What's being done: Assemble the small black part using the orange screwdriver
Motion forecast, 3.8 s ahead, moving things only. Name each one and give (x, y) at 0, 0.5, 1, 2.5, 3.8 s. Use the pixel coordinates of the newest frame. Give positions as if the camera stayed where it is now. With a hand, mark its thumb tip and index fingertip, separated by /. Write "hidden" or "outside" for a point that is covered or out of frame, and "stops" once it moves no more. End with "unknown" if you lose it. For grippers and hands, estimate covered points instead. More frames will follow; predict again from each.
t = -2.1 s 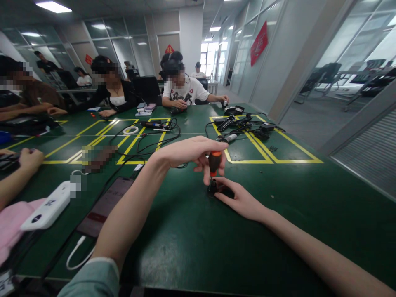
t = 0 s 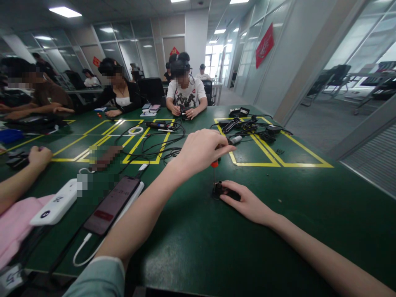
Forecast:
orange and black screwdriver: (215, 163) (216, 174) hidden hidden hidden
left hand: (234, 147)/(224, 156) (228, 154)/(240, 150) (230, 159)/(241, 155) (228, 159)/(243, 157) (229, 161)/(243, 159)

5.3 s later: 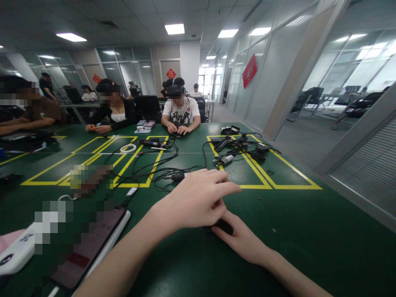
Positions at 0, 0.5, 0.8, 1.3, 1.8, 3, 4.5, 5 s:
orange and black screwdriver: hidden hidden hidden hidden (214, 205) (212, 202) (208, 189) (208, 189)
small black part: (222, 226) (221, 226) (220, 225) (219, 224) (220, 226) (220, 224) (217, 220) (217, 221)
left hand: (219, 197)/(235, 193) (218, 197)/(236, 194) (221, 198)/(233, 193) (217, 197)/(237, 191) (215, 200)/(234, 193) (210, 212)/(217, 199) (211, 206)/(208, 193) (210, 205)/(209, 194)

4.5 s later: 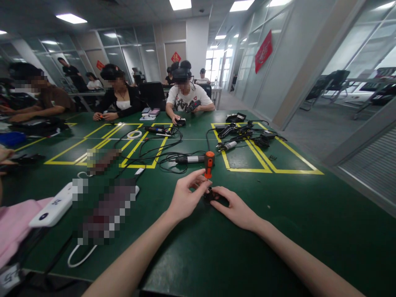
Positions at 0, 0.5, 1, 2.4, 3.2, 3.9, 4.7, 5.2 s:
orange and black screwdriver: (209, 169) (209, 169) (187, 170) (198, 196) (193, 187) (191, 182) (192, 177) (199, 177)
small black part: (217, 197) (216, 198) (218, 196) (218, 198) (225, 194) (222, 201) stops
left hand: (210, 183)/(209, 173) (210, 182)/(209, 173) (201, 177)/(191, 171) (213, 194)/(214, 198) (202, 183)/(205, 178) (200, 184)/(196, 181) (204, 178)/(202, 180) (213, 184)/(207, 182)
right hand: (211, 202)/(205, 194) (211, 202)/(206, 194) (214, 200)/(209, 193) (214, 203)/(210, 201) (215, 201)/(213, 196) (217, 208)/(213, 192) (214, 207)/(210, 194) (212, 207)/(208, 196)

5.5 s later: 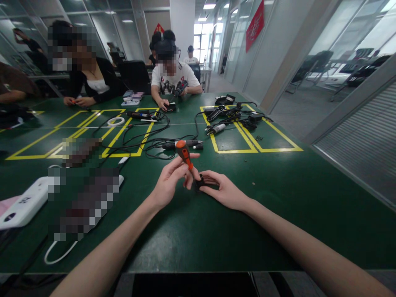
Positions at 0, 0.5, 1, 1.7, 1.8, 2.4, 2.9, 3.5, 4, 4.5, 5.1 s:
orange and black screwdriver: (187, 160) (187, 161) (193, 160) (193, 158) (193, 157) (194, 158) (196, 160) (201, 161) (194, 158) (195, 159) (198, 158)

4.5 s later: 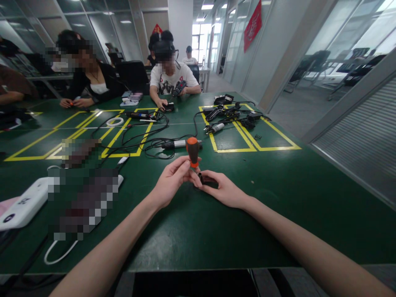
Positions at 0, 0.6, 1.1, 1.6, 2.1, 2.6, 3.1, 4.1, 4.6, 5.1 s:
orange and black screwdriver: (194, 158) (197, 157) (194, 156) (191, 154) (192, 154) (193, 149) (194, 150) (192, 152) (193, 150) (196, 151)
left hand: (194, 162)/(197, 163) (188, 159)/(194, 160) (192, 161)/(193, 159) (195, 165)/(193, 157) (202, 165)/(188, 155) (198, 156)/(202, 128) (197, 155)/(208, 135) (195, 155)/(211, 135) (198, 153)/(214, 134) (200, 153)/(219, 126)

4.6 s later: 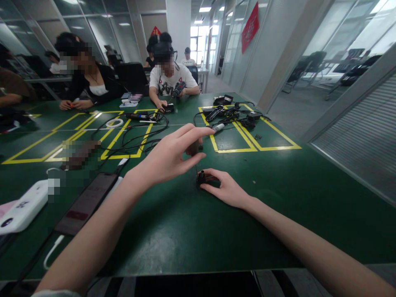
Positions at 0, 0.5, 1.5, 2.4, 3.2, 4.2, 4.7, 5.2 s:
left hand: (200, 153)/(216, 135) (202, 153)/(221, 126) (200, 156)/(221, 129) (201, 155)/(220, 130) (201, 155)/(221, 131) (203, 156)/(219, 129) (202, 156)/(219, 133) (200, 156)/(222, 127)

